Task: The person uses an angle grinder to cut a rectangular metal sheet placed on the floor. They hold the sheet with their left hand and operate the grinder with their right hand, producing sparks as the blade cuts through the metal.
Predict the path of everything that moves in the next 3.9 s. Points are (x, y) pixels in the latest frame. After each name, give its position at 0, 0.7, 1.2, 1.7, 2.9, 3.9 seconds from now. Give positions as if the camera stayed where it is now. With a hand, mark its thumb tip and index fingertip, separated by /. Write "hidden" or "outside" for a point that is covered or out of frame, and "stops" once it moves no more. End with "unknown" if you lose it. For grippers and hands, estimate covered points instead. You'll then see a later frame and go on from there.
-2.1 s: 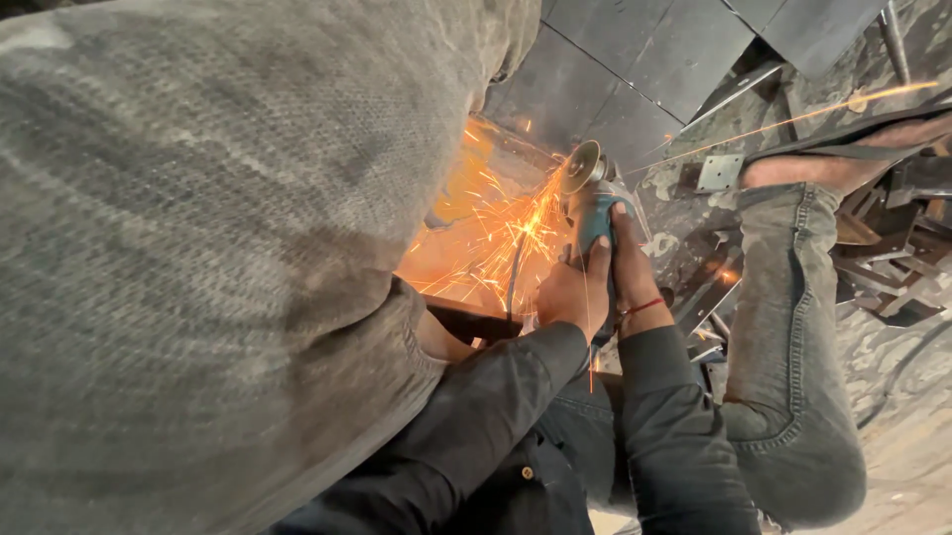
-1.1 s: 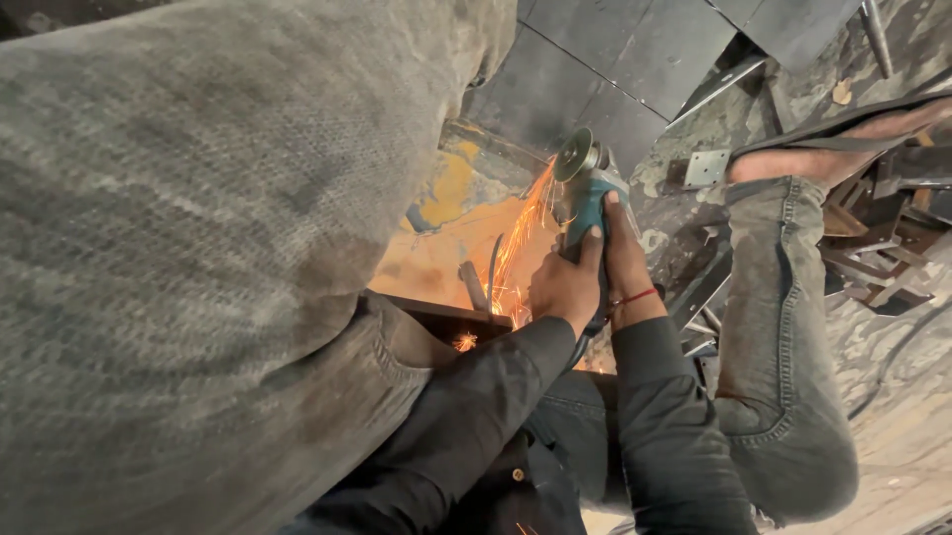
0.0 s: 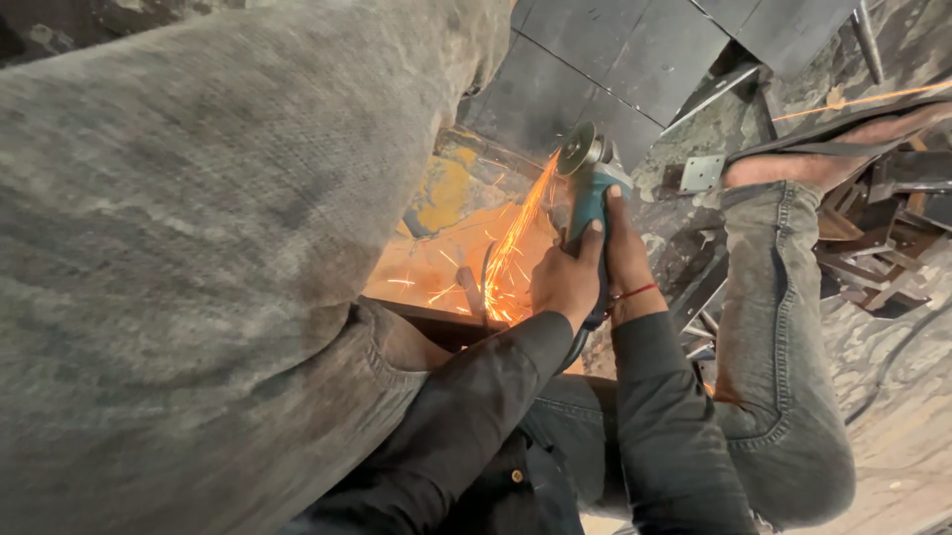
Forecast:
teal angle grinder: (591, 202) (596, 192) (608, 185) (615, 173) (654, 186) (759, 242)
left hand: (602, 227)/(574, 259) (607, 215)/(586, 243) (617, 208)/(590, 224) (619, 198)/(585, 219) (656, 210)/(622, 233) (743, 281)/(695, 283)
right hand: (619, 190)/(585, 208) (626, 183)/(595, 199) (639, 176)/(602, 195) (646, 162)/(606, 181) (687, 178)/(643, 195) (802, 241)/(741, 236)

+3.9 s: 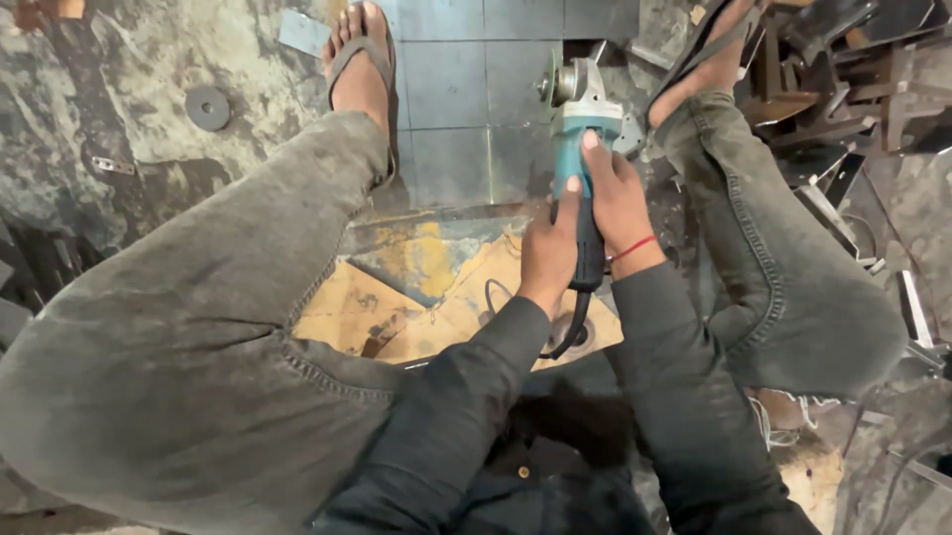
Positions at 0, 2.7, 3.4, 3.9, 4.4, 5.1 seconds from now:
teal angle grinder: (577, 158) outside (764, 50) (819, 135) (787, 119) (570, 194)
right hand: (594, 139)/(576, 162) outside outside/(791, 21) (928, 85)/(831, 90) (870, 73)/(794, 88) (577, 181)/(570, 190)

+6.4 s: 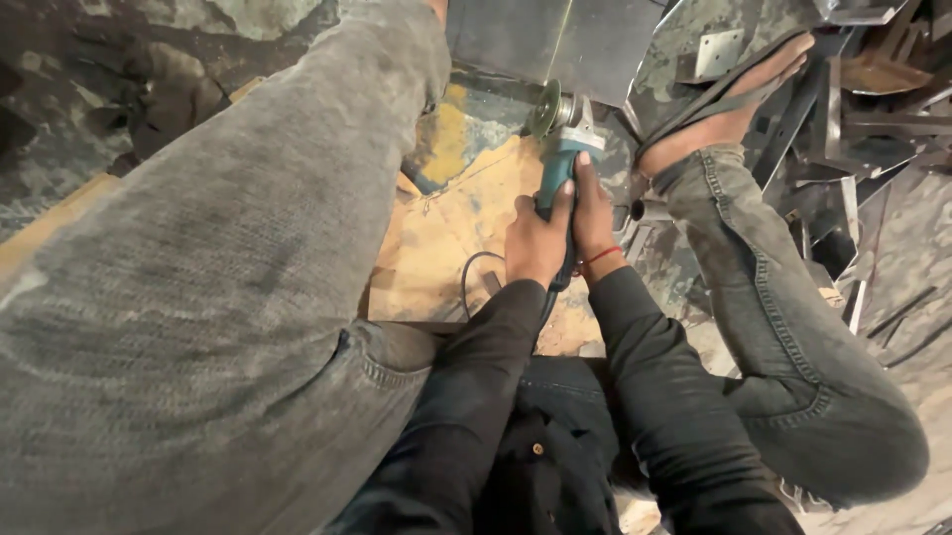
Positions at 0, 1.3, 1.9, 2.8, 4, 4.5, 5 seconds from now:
left hand: (570, 188)/(539, 205) (568, 185)/(541, 209) (568, 187)/(540, 210) (570, 184)/(541, 207) (566, 181)/(543, 194) (527, 106)/(507, 139) outside/(391, 35)

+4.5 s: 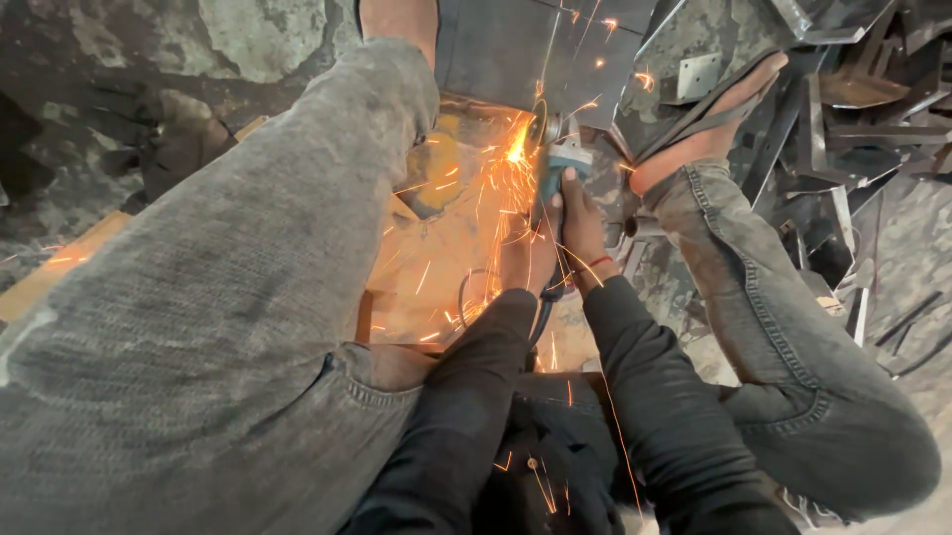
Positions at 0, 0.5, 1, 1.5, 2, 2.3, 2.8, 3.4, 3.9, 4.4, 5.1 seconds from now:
left hand: (513, 133)/(498, 164) (377, 30)/(387, 69) (371, 66)/(382, 101) outside/(415, 43) (561, 193)/(524, 198) (563, 196)/(529, 189) (557, 202)/(539, 226) (553, 198)/(534, 220) (542, 200)/(524, 224) (544, 198)/(525, 220) (551, 190)/(534, 229)

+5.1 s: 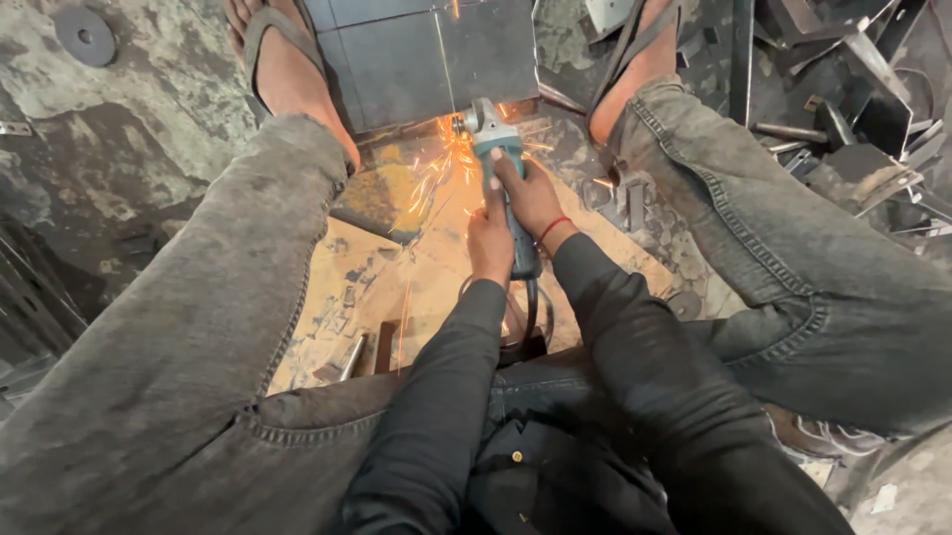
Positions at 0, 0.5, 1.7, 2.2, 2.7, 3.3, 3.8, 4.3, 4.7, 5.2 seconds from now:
teal angle grinder: (500, 166) (501, 168) (506, 155) (504, 155) (509, 152) (508, 150) stops
left hand: (495, 184)/(507, 223) (495, 183)/(508, 221) (497, 178)/(517, 212) (499, 170)/(522, 208) (498, 172)/(523, 209) (496, 166)/(523, 204) (494, 167)/(521, 208) (498, 165)/(524, 203) (492, 168)/(517, 206) (495, 167)/(515, 209)
right hand: (499, 157)/(508, 174) (499, 156)/(505, 177) (502, 147)/(504, 163) (504, 141)/(512, 150) (505, 143)/(508, 161) (503, 137)/(511, 153) stops

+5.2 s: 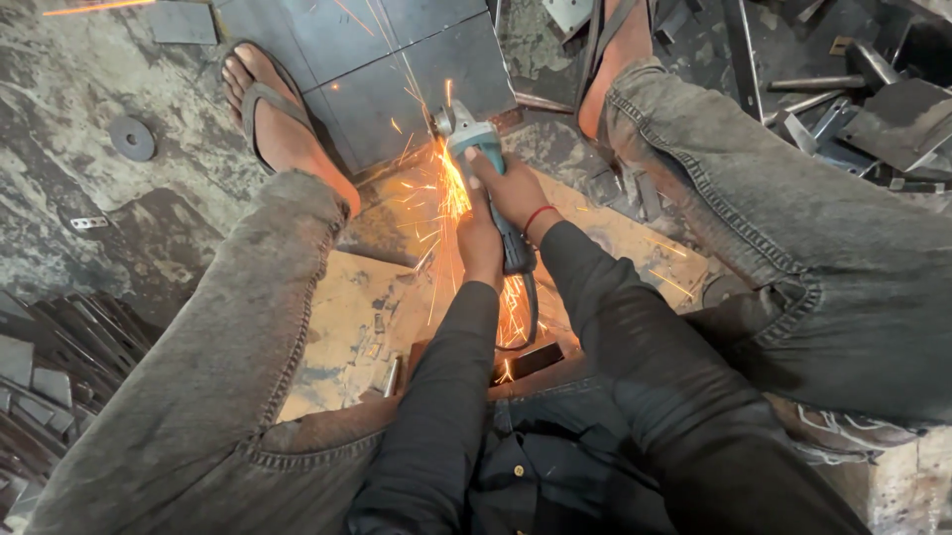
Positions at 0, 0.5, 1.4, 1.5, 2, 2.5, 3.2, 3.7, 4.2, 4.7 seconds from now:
left hand: (474, 184)/(505, 219) (475, 184)/(496, 217) (471, 187)/(481, 222) (470, 187)/(482, 222) (473, 194)/(478, 224) (470, 180)/(479, 213) stops

